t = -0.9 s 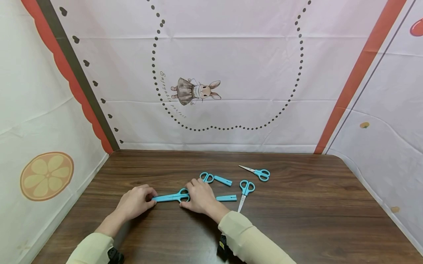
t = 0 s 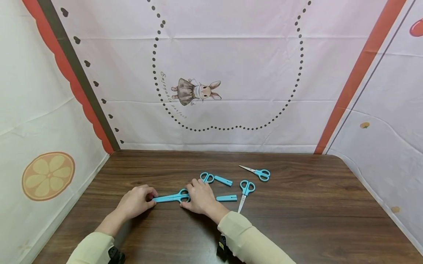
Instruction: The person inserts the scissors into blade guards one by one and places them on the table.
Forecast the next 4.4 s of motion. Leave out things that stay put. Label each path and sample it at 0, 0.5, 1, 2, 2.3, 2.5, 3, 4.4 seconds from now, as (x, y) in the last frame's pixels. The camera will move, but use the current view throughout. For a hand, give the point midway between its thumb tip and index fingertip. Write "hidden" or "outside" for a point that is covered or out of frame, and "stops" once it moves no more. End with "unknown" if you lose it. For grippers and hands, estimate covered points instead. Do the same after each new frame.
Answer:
left hand: (153, 201) (153, 201) (153, 201) (168, 199) (175, 200) (181, 200) (192, 203) (204, 203)
right hand: (180, 196) (180, 194) (182, 189) (197, 172) (200, 172) (201, 172) (205, 172) (210, 172)

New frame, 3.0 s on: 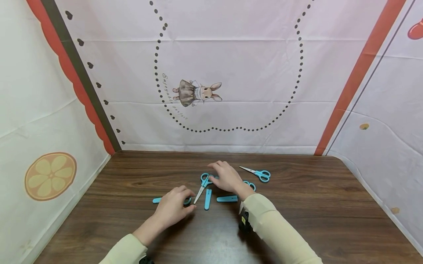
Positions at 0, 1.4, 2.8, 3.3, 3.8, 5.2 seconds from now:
left hand: (193, 203) (205, 203) (195, 210) (196, 210) (197, 210) (192, 207)

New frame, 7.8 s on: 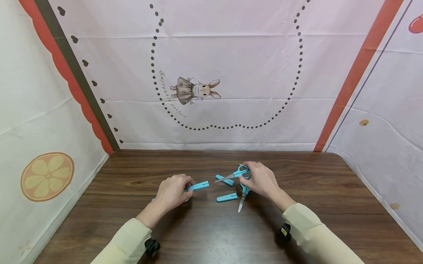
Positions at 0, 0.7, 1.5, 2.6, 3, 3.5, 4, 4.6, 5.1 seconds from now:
blue blade guard: (199, 186) (201, 184) (206, 183) (212, 182) stops
left hand: (189, 189) (192, 187) (196, 186) (202, 184) (205, 183) stops

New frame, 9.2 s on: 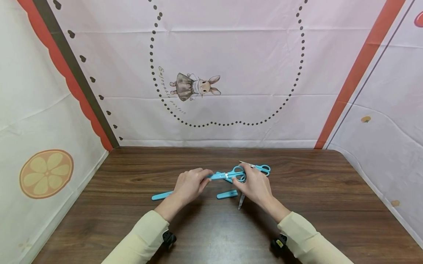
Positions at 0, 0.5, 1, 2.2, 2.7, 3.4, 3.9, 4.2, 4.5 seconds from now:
blue-handled scissors: (229, 175) (228, 175) (228, 174) (225, 176) (220, 176) (210, 177) (205, 177) (203, 178) (200, 177)
blue blade guard: (217, 176) (217, 176) (219, 176) (215, 179) (209, 178) (200, 179) (195, 179) (193, 179) (190, 178)
left hand: (209, 178) (210, 178) (212, 178) (207, 181) (201, 179) (191, 180) (186, 180) (185, 181) (182, 180)
right hand: (234, 172) (233, 172) (233, 172) (228, 174) (225, 176) (215, 177) (211, 177) (209, 177) (206, 176)

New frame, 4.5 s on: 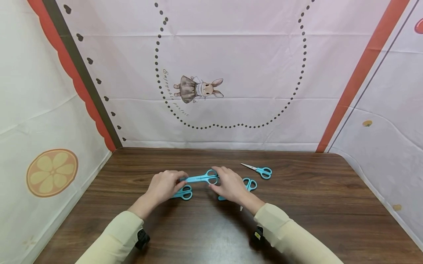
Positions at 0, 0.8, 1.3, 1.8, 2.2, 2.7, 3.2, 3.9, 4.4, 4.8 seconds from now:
blue-handled scissors: (202, 178) (199, 176) (199, 175) (197, 176) (196, 177) stops
blue blade guard: (192, 179) (189, 177) (189, 175) (187, 176) (186, 176) (186, 177) stops
left hand: (184, 181) (181, 178) (181, 177) (179, 176) (178, 177) (177, 177) stops
right hand: (208, 177) (204, 176) (203, 175) (201, 176) (201, 177) stops

